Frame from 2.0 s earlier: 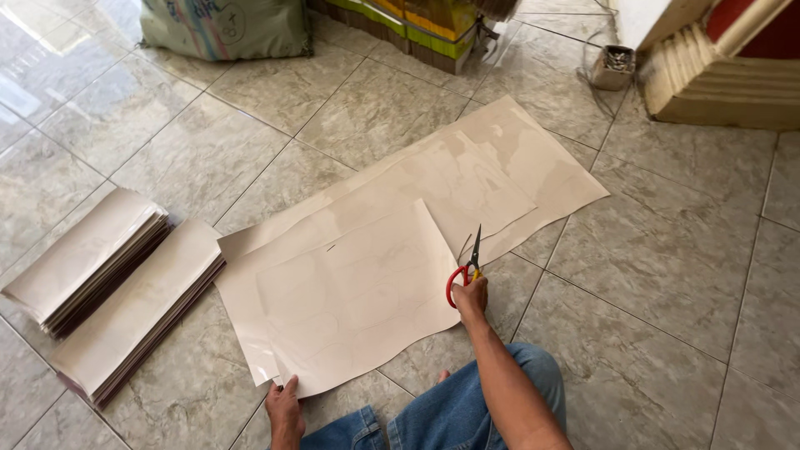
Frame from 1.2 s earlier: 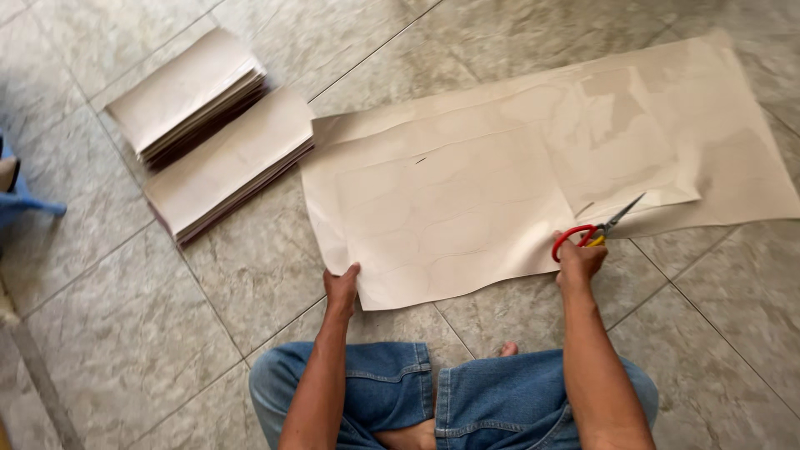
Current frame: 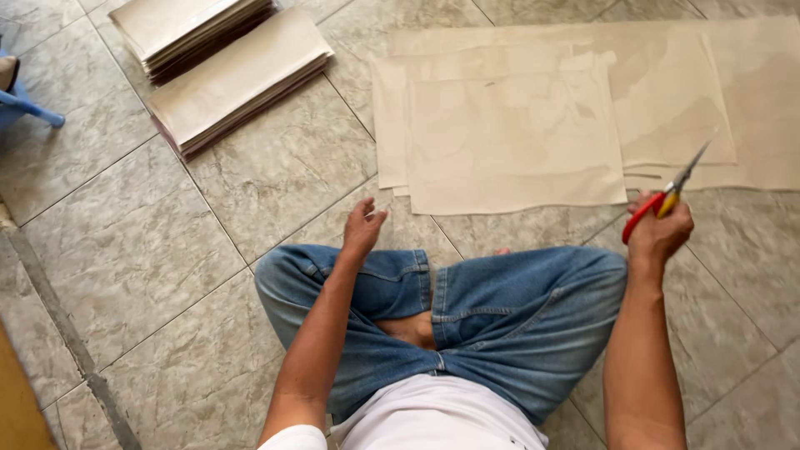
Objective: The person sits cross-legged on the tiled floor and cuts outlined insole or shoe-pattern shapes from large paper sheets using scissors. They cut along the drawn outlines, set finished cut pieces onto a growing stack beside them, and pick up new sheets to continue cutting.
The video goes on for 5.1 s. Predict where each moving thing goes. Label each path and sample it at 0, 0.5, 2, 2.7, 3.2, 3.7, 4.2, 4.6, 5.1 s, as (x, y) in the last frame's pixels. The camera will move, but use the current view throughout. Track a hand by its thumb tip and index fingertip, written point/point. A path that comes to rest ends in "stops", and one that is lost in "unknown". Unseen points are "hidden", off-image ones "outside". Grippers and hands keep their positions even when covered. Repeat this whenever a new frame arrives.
red and yellow handled scissors: (666, 196) (536, 233) (450, 298) (441, 294) (431, 269) (426, 253) (423, 241) (418, 229) (416, 221)
small beige pattern sheet: (515, 141) (515, 141) (450, 162) (454, 181) stops
left hand: (392, 205)/(375, 190) (434, 202)/(417, 182) (420, 236)/(408, 217) (417, 255)/(405, 236) (413, 262)/(396, 241) (410, 264)/(394, 243) (407, 268)/(391, 248) (406, 273)/(390, 253) (410, 278)/(394, 259)
right hand: (642, 182)/(646, 191) (526, 229)/(518, 231) (451, 281)/(435, 321) (433, 285)/(431, 323) (426, 259)/(423, 297) (419, 242)/(417, 281) (412, 230)/(419, 271) (407, 222)/(414, 258) (406, 212)/(413, 251)

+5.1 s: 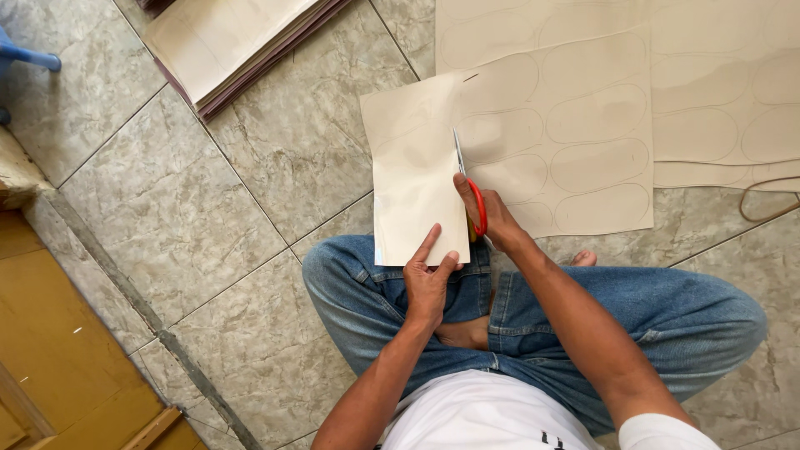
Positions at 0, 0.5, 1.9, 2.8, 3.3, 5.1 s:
red and yellow handled scissors: (469, 185) (473, 172) (512, 143) outside outside (557, 208)
small beige pattern sheet: (519, 148) (528, 145) (560, 126) stops
beige rectangular cut strip: hidden hidden (427, 206) (361, 148) outside outside
left hand: (458, 253)/(440, 225) (459, 261)/(443, 233) (409, 274)/(402, 247) (282, 208)/(256, 178) (262, 173)/(220, 171) (248, 163)/(208, 157)
right hand: (458, 177)/(462, 217) (463, 164)/(470, 202) (481, 163)/(483, 151) (512, 80)/(524, 43) outside (533, 197)/(541, 198)

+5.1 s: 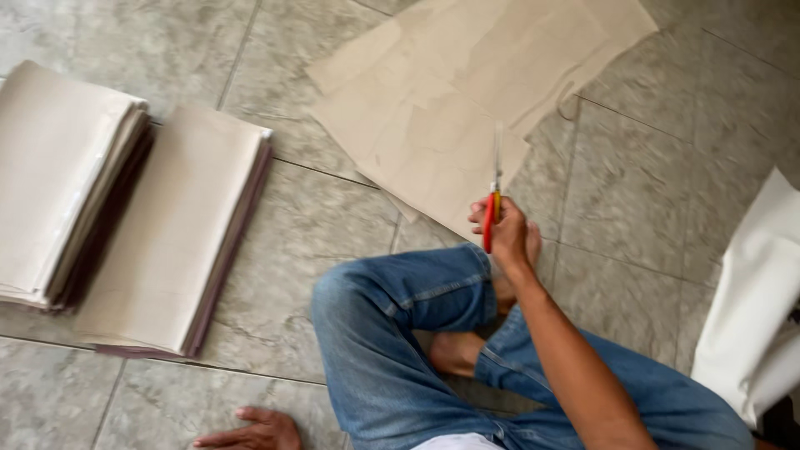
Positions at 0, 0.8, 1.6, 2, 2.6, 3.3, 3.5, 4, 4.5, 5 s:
red and yellow handled scissors: (495, 198) (473, 230) (433, 202) (460, 243) (483, 244) (573, 280) (576, 269) (491, 351) (500, 329) (478, 333)
small beige pattern sheet: (431, 156) (413, 146) (432, 159) (412, 165) (409, 211) (462, 221) (476, 225) (448, 224) (459, 232) (446, 235)
left hand: (231, 398)/(181, 434) (315, 356)/(305, 326) (277, 355)/(274, 334) (283, 247)/(273, 225) (393, 295)/(389, 258) (455, 258)/(453, 252) (454, 249)/(461, 248) (467, 243)/(468, 238) (465, 257)/(461, 258) (455, 267)/(450, 271)
right hand: (475, 205)/(479, 202) (466, 242)/(481, 234) (427, 214)/(436, 209) (443, 235)/(448, 254) (451, 237)/(454, 231) (534, 267)/(530, 261) (548, 253)/(546, 251) (522, 378)/(456, 351) (528, 356)/(458, 316) (494, 361)/(448, 357)

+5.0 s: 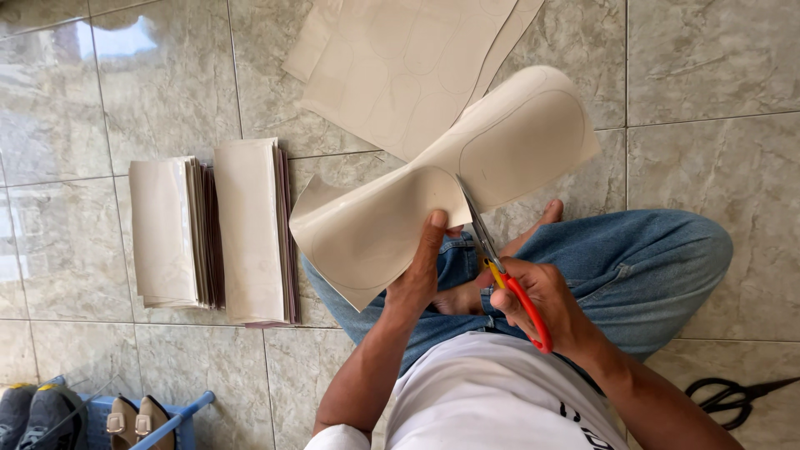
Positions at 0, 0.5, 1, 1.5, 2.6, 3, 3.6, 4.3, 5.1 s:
red and yellow handled scissors: (499, 269) (505, 265) (530, 283) (496, 290) (484, 286) (479, 281) (491, 287) (477, 275) (503, 300)
small beige pattern sheet: (438, 181) (443, 214) (436, 199) (382, 206) (375, 244) (371, 239) (372, 228) (383, 219) (425, 195)
left hand: (443, 215)/(452, 215) (430, 264)/(443, 261) (376, 203)/(374, 181) (360, 235)/(361, 214) (356, 276)/(354, 256) (357, 284)/(365, 260) (350, 265)/(348, 250) (356, 277)/(353, 259) (375, 246)/(378, 148)
right hand: (498, 299)/(485, 293) (508, 298)/(490, 290) (520, 321)/(518, 294) (511, 296)/(478, 302) (474, 291)/(459, 301) (477, 298)/(473, 307) (511, 316)/(484, 305) (493, 307)/(489, 306) (504, 343)/(487, 301)

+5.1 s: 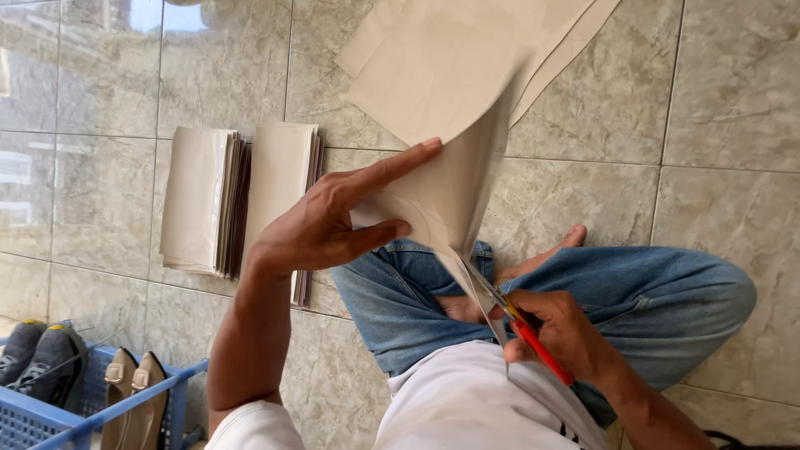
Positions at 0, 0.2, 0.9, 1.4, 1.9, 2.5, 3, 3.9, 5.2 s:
red and yellow handled scissors: (512, 315) (520, 308) (519, 307) (524, 302) (527, 298) (603, 257) (613, 192) (622, 166) (581, 179)
small beige pattern sheet: (452, 200) (461, 213) (461, 238) (470, 233) (472, 241) (504, 197) (504, 197) (504, 197) (495, 216)
beige rectangular cut strip: hidden hidden hidden hidden hidden (421, 273) (219, 150) (231, 193) (207, 198)
left hand: (400, 238)/(420, 145) (431, 245)/(468, 164) (446, 271)/(479, 175) (457, 274)/(478, 143) (450, 262)/(457, 243) (445, 258)/(457, 240) (183, 207)/(186, 193) (236, 252)/(228, 253) (392, 228)/(379, 191)
right hand: (508, 357)/(496, 314) (529, 350)/(517, 317) (512, 350)/(513, 313) (527, 334)/(501, 298) (532, 333)/(514, 298) (602, 269)/(571, 267) (609, 198)/(595, 213) (591, 161)/(599, 188) (552, 199)/(566, 189)

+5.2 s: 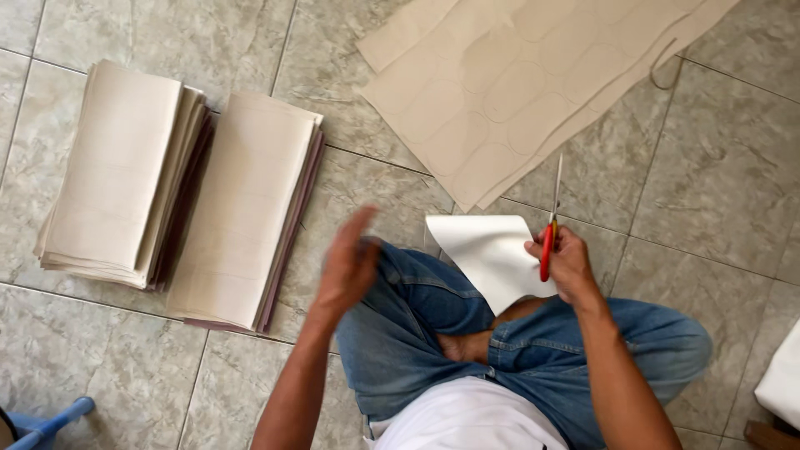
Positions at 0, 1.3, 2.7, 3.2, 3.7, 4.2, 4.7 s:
red and yellow handled scissors: (551, 228) (529, 271) (530, 268) (519, 270) (557, 171) (562, 155) (598, 199)
small beige pattern sheet: (494, 256) (451, 251) (132, 164) (126, 126) stops
medium beige pattern sheet: (519, 81) (519, 81) (519, 81) (519, 81) (569, 39) (577, 43) (579, 125)
long beige pattern sheet: (406, 30) (406, 30) (406, 30) (406, 30) (406, 30) (666, 63) (751, 112)
left hand: (372, 245)/(368, 203) (440, 229)/(436, 218) (166, 213)/(110, 202) (404, 176)/(387, 165) (425, 143)/(407, 137) (401, 185)/(392, 176) (398, 199)/(393, 194)
right hand: (524, 240)/(535, 233) (522, 269)/(502, 277) (512, 267)/(510, 273) (503, 269)/(499, 270) (542, 146)/(534, 155) (560, 123)/(546, 146) (593, 171)/(601, 183)

